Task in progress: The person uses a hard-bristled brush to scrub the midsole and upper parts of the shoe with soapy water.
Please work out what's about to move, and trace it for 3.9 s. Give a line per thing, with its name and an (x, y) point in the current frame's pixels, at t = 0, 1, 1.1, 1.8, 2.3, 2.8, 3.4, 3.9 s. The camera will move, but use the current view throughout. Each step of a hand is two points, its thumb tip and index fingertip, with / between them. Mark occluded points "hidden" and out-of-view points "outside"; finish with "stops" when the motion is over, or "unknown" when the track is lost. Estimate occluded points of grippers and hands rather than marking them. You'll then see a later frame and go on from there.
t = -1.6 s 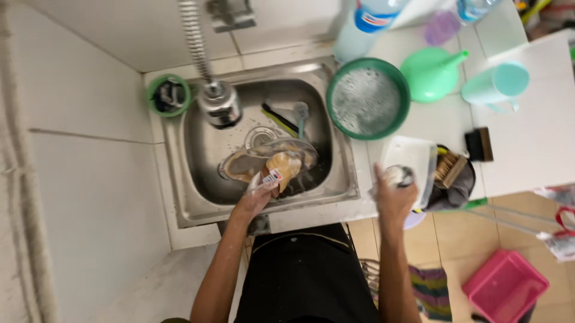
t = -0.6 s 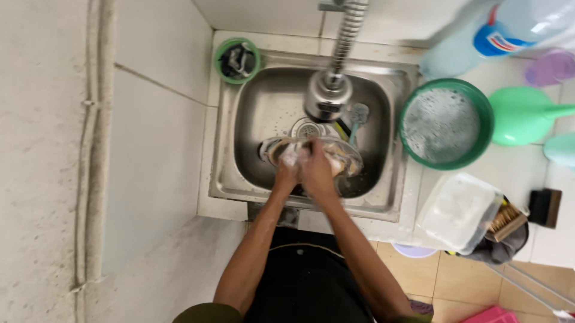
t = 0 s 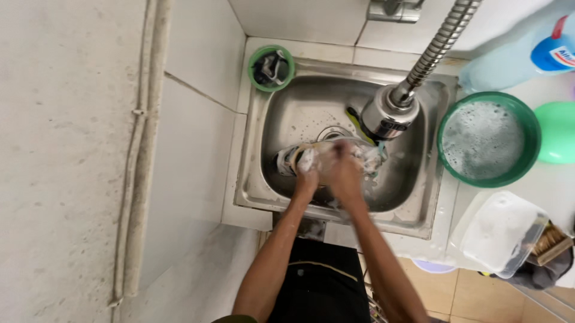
scrub brush with white bristles: (339, 152) (337, 154) (344, 159) (366, 155) (325, 158) (351, 164) (356, 159) (333, 149)
right hand: (337, 160)/(341, 151) (338, 150)/(340, 141) (352, 152)/(359, 142) (350, 163)/(355, 149) (332, 159)/(334, 151) (338, 170)/(346, 156) (344, 165)/(350, 158) (330, 150)/(330, 143)

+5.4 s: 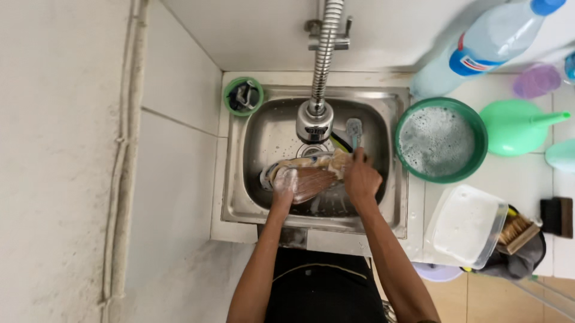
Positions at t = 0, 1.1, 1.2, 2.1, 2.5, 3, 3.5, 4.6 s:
white and tan sneaker: (307, 175) (324, 171) (317, 170) (296, 168) (293, 169) (291, 165) (303, 171) (300, 173)
scrub brush with white bristles: (356, 159) (460, 211) (470, 213) (313, 161) (300, 163) (299, 163) (330, 160) (318, 164)
left hand: (302, 166)/(290, 163) (306, 164)/(303, 159) (308, 157)/(297, 155) (292, 165)/(286, 172) (288, 158)/(281, 165) (291, 162)/(292, 161) (292, 158)/(290, 163) (291, 156)/(284, 163)
right hand: (348, 173)/(354, 155) (448, 218)/(470, 211) (452, 214)/(477, 208) (308, 178)/(306, 163) (301, 168)/(303, 161) (305, 171)/(307, 164) (323, 171)/(322, 162) (315, 166)/(318, 162)

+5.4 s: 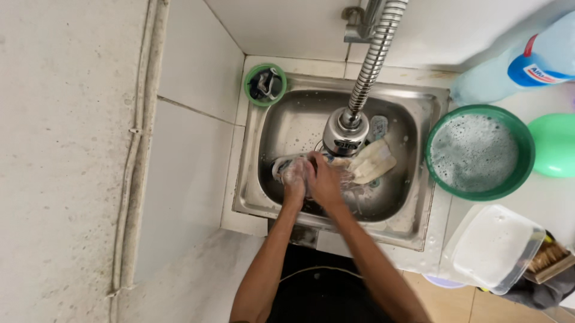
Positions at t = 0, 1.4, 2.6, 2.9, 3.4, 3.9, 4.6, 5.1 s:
white and tan sneaker: (320, 172) (311, 198) (301, 185) (307, 192) (319, 185) (313, 195) (291, 221) (312, 189)
scrub brush with white bristles: (314, 163) (349, 172) stops
left hand: (306, 167)/(301, 163) (329, 168)/(332, 163) (354, 172)/(353, 160) (338, 163)/(336, 147) (313, 165)/(310, 157) (309, 184)/(302, 186) (303, 201)/(299, 188) (318, 154)/(315, 158)
right hand: (313, 167)/(312, 162) (347, 91)/(389, 44) (325, 145)/(326, 173) (316, 151)/(321, 176) (305, 151)/(310, 153) (310, 158)/(305, 177) (316, 152)/(301, 173) (324, 156)/(316, 162)

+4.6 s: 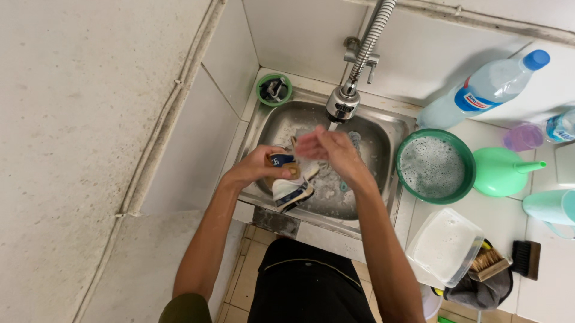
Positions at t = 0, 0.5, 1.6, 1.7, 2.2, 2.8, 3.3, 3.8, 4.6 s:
white and tan sneaker: (291, 178) (306, 170) (312, 178) (310, 178) (306, 173) (310, 174) (305, 178) (304, 171) (307, 175)
left hand: (296, 181)/(293, 173) (311, 153)/(307, 158) (323, 185)/(317, 194) (311, 180)/(300, 186) (298, 161)/(292, 158) (325, 161)/(323, 161) (321, 139)/(326, 149) (311, 144)/(309, 149) (297, 166)/(288, 165)
right hand: (316, 131)/(300, 152) (322, 135)/(313, 144) (312, 138)/(310, 155) (314, 139)/(308, 154) (313, 127)/(310, 142) (317, 137)/(316, 151) (310, 132)/(303, 166) (303, 124)/(308, 142) (304, 136)/(300, 146)

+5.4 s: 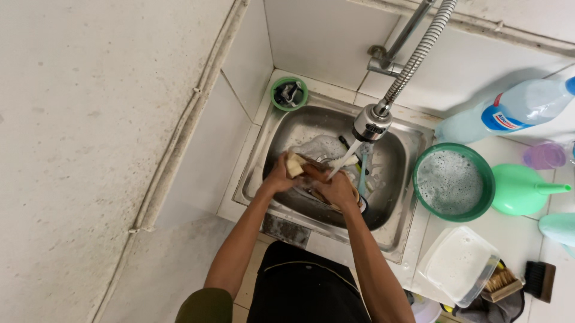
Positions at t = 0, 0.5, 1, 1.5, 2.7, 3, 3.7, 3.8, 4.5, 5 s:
left hand: (311, 182)/(291, 155) (312, 162)/(311, 150) (330, 164)/(331, 160) (333, 202)/(333, 182) (325, 159)/(329, 157) (330, 201)/(338, 176) (331, 162)/(321, 149) (333, 166)/(325, 149) (295, 153)/(289, 134) (336, 207)/(338, 181)
right hand: (311, 185)/(324, 193) (328, 169)/(319, 171) (330, 150)/(321, 157) (340, 158)/(333, 179) (333, 142)/(316, 162) (326, 141)/(311, 154) (325, 139)/(327, 150) (324, 141)/(328, 151) (318, 181)/(315, 179) (313, 161)/(307, 168)

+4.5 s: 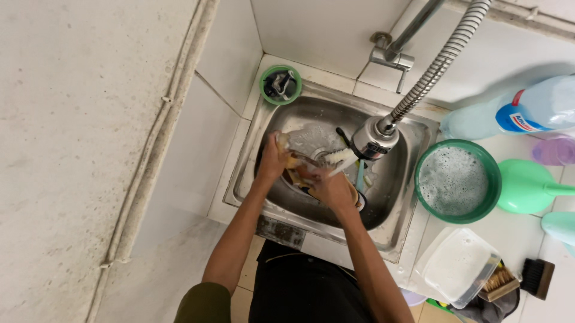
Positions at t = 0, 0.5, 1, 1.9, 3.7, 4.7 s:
white and tan sneaker: (314, 181) (311, 184) (321, 183) (301, 180) (310, 169) (315, 169)
teal long-handled brush: (361, 172) (361, 172) (354, 186) (342, 208) (315, 170) (315, 177)
left hand: (289, 150)/(282, 130) (333, 209)/(335, 180) (313, 143)/(310, 168) (328, 149)/(331, 168) (300, 175)/(307, 145) (312, 179)/(322, 145)
right hand: (314, 182)/(310, 179) (308, 165)/(302, 170) (352, 157)/(351, 159) (339, 194)/(339, 207) (323, 191)/(326, 187) (334, 197)/(325, 189)

